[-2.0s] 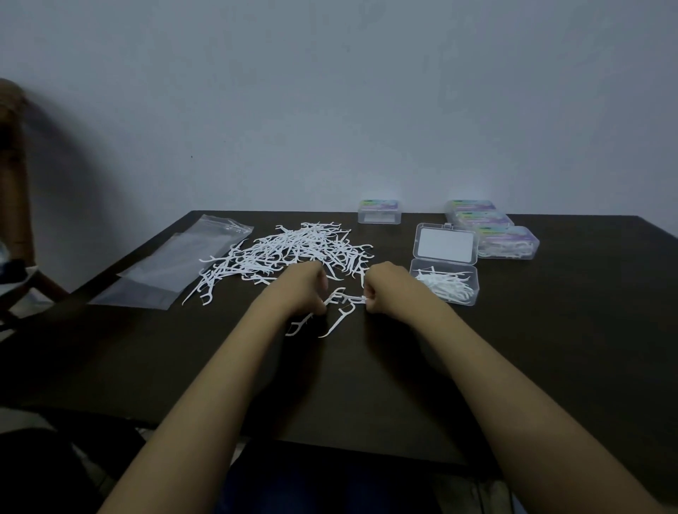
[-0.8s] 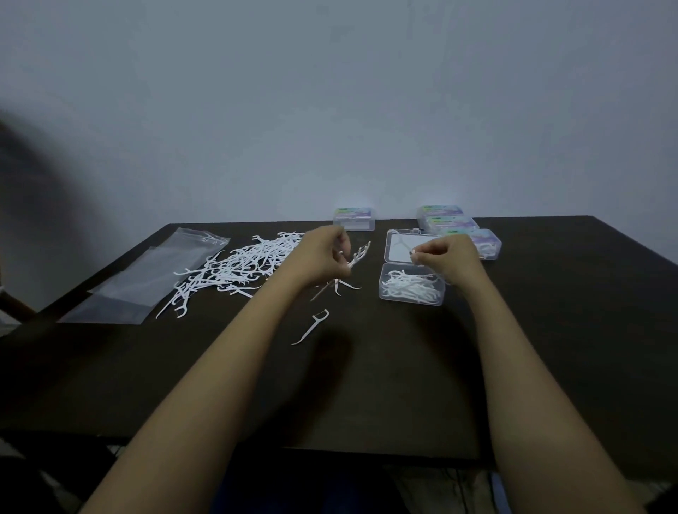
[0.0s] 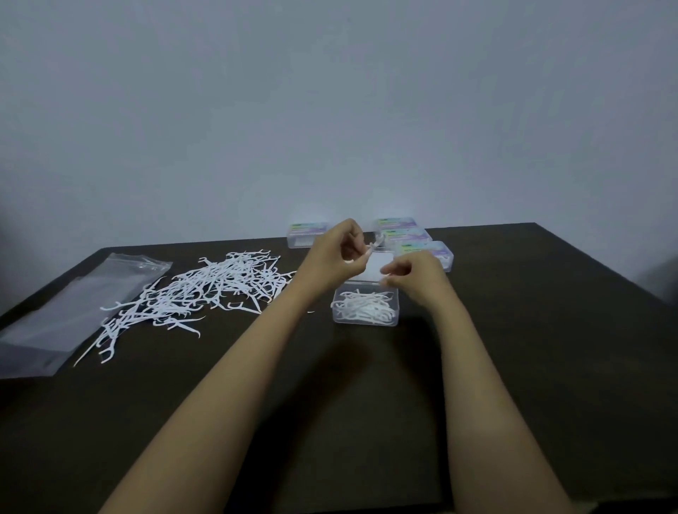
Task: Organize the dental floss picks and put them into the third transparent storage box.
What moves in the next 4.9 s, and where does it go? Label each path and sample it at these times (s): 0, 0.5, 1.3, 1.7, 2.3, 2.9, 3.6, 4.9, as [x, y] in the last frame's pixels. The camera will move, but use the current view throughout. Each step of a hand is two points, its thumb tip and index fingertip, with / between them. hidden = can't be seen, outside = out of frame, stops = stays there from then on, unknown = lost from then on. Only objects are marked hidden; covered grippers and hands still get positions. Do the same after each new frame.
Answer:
small bunch of white floss picks: [376, 279] [376, 292] [371, 295] [366, 293] hidden hidden hidden hidden
small bunch of white floss picks: [373, 246] [359, 291] [359, 298] [355, 294] hidden hidden hidden hidden
white floss pick: hidden hidden hidden hidden [263, 359] [265, 315] hidden hidden
small bunch of white floss picks: hidden hidden hidden hidden hidden hidden [259, 309] [287, 266]
left hand: [366, 255]/[359, 248] [364, 281]/[365, 272] [354, 299]/[355, 295] [347, 284]/[346, 281] [216, 303]/[208, 294] [226, 309]/[195, 283] [224, 307]/[231, 272] [226, 303]/[228, 299]
right hand: [380, 278]/[380, 266] [390, 286]/[383, 280] [369, 287]/[368, 286] [370, 280]/[368, 278] [243, 371]/[248, 301] [247, 319]/[271, 290] [260, 305]/[261, 299] [306, 268]/[304, 268]

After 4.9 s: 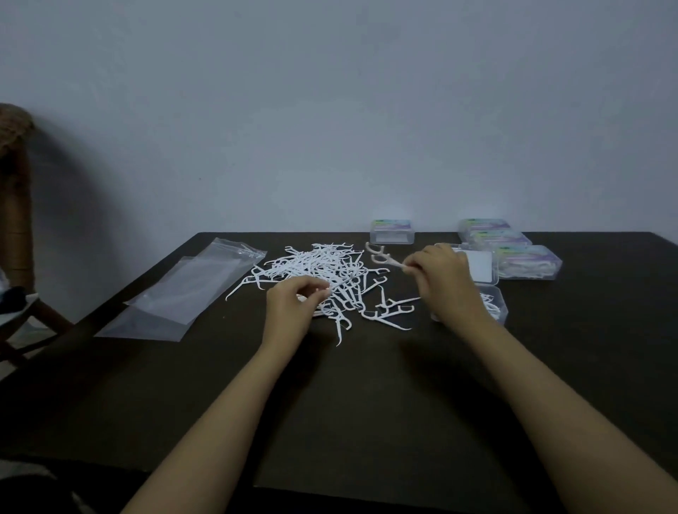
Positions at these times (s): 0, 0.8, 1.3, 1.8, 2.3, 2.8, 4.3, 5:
small bunch of white floss picks: [389, 260] [472, 283] [469, 298] hidden hidden hidden hidden hidden
white floss pick: hidden hidden hidden hidden hidden hidden [385, 287] [411, 304]
small bunch of white floss picks: hidden hidden hidden hidden hidden hidden [399, 327] [417, 342]
left hand: [328, 291]/[331, 287] [453, 288]/[465, 270] [447, 277]/[452, 255] [461, 303]/[449, 294] [462, 304]/[451, 294] [443, 278]/[438, 273] [386, 291]/[373, 291] [389, 295]/[393, 296]
right hand: [409, 263]/[405, 263] [494, 263]/[481, 265] [482, 294]/[482, 294] [471, 281]/[469, 289] [483, 260]/[456, 283] [481, 261]/[459, 268] [405, 318]/[401, 313] [421, 339]/[424, 325]

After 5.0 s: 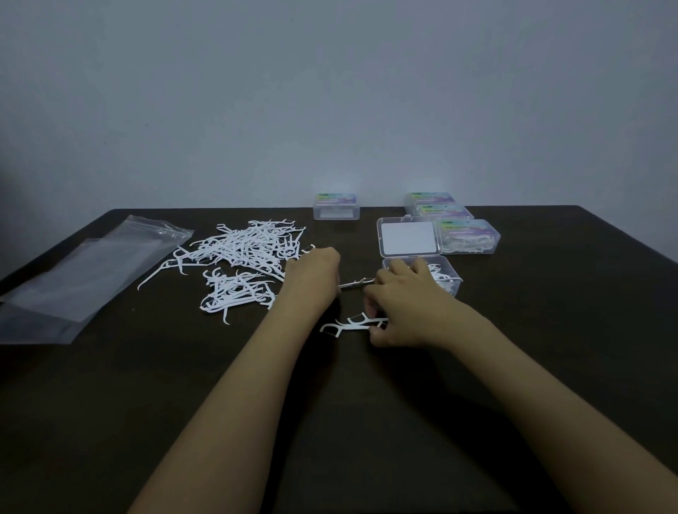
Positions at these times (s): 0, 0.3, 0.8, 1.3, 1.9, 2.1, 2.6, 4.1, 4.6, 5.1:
white floss pick: [353, 284] [351, 289] [349, 290] [359, 255] [411, 268] hidden hidden hidden hidden hidden
small bunch of white floss picks: [356, 325] [359, 326] [365, 329] [374, 321] [443, 252] [439, 252] [425, 252] [432, 258] [426, 259] [422, 262]
left hand: [328, 276]/[334, 276] [331, 289]/[330, 278] [333, 290]/[329, 280] [346, 265]/[350, 268] [413, 255]/[419, 248] [409, 254]/[413, 243] [391, 261]/[414, 247] [410, 263]/[405, 256] [410, 265]/[413, 262] [411, 269]/[415, 264]
right hand: [359, 322]/[363, 307] [364, 326]/[371, 312] [375, 315]/[375, 315] [383, 314]/[384, 312] [453, 254]/[459, 253] [455, 255]/[461, 256] [434, 251]/[426, 237] [460, 238]/[449, 243] [444, 246]/[432, 243] [436, 248]/[424, 241]

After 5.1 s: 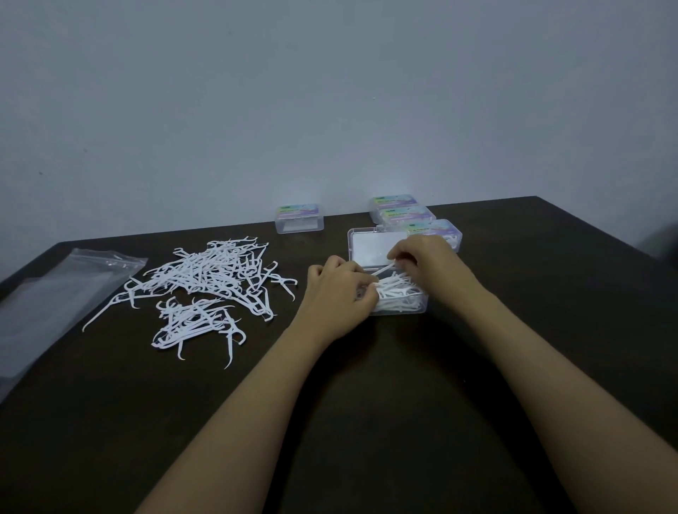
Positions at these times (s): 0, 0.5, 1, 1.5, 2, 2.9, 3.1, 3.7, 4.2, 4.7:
small bunch of white floss picks: hidden hidden hidden hidden hidden [276, 287] [291, 274] [372, 278] [339, 292] [374, 285]
small bunch of white floss picks: hidden hidden hidden hidden hidden [219, 300] [234, 282] [333, 239] [312, 265] [323, 284]
left hand: [374, 278]/[379, 272] [380, 273]/[375, 269] [347, 269]/[326, 221] [212, 290]/[198, 265] [203, 307]/[201, 291] [215, 299]/[216, 281] [233, 274]/[236, 256] [331, 228]/[326, 217] [316, 257]/[318, 253] [349, 285]/[339, 290]
right hand: [398, 254]/[386, 248] [405, 249]/[390, 248] [378, 263]/[371, 214] [245, 315]/[266, 264] [248, 305]/[275, 279] [287, 280]/[285, 278] [315, 256]/[308, 249] [394, 265]/[377, 256] [329, 282]/[323, 268] [381, 272]/[374, 272]

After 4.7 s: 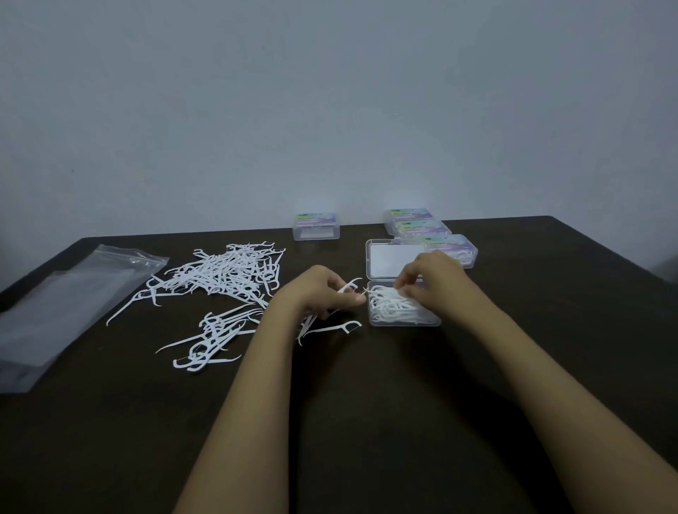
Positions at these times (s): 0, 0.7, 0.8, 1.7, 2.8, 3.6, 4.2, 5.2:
small bunch of white floss picks: [340, 293] [349, 262] [356, 262] [359, 269] [379, 269] [357, 250] [383, 261] [392, 257]
left hand: [367, 294]/[356, 299] [348, 241]/[359, 248] [352, 238]/[363, 244] [340, 250]/[354, 240] [361, 244]/[382, 242] [358, 244]/[364, 236] [390, 257]/[391, 254] [389, 256]/[386, 241]
right hand: [398, 283]/[391, 283] [381, 261]/[380, 269] [369, 275]/[369, 275] [376, 270]/[380, 278] [391, 274]/[384, 266] [427, 260]/[416, 256] [404, 261]/[399, 253] [414, 253]/[413, 251]

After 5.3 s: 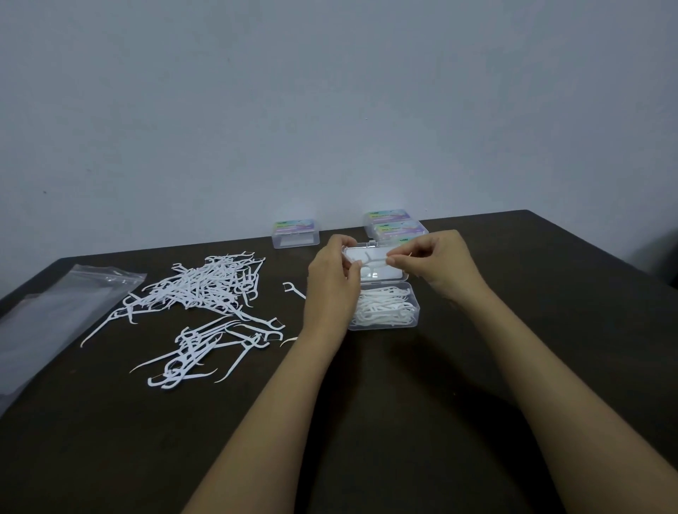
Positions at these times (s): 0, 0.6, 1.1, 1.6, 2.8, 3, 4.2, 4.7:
small bunch of white floss picks: [367, 261] [376, 266] [378, 271] [372, 290] hidden hidden hidden hidden
small bunch of white floss picks: hidden hidden hidden hidden [297, 318] [302, 319] [379, 260] [396, 279]
white floss pick: hidden hidden hidden hidden hidden hidden [290, 300] [373, 282]
left hand: [356, 258]/[356, 240] [357, 259]/[375, 228] [351, 264]/[352, 247] [357, 294]/[351, 260] [225, 314]/[224, 294] [234, 348]/[232, 315] [272, 308]/[281, 301] [362, 282]/[368, 275]
right hand: [387, 255]/[388, 251] [390, 255]/[394, 268] [394, 261]/[392, 268] [397, 287]/[393, 288] [278, 341]/[274, 316] [286, 331]/[286, 323] [385, 270]/[388, 260] [405, 257]/[394, 260]

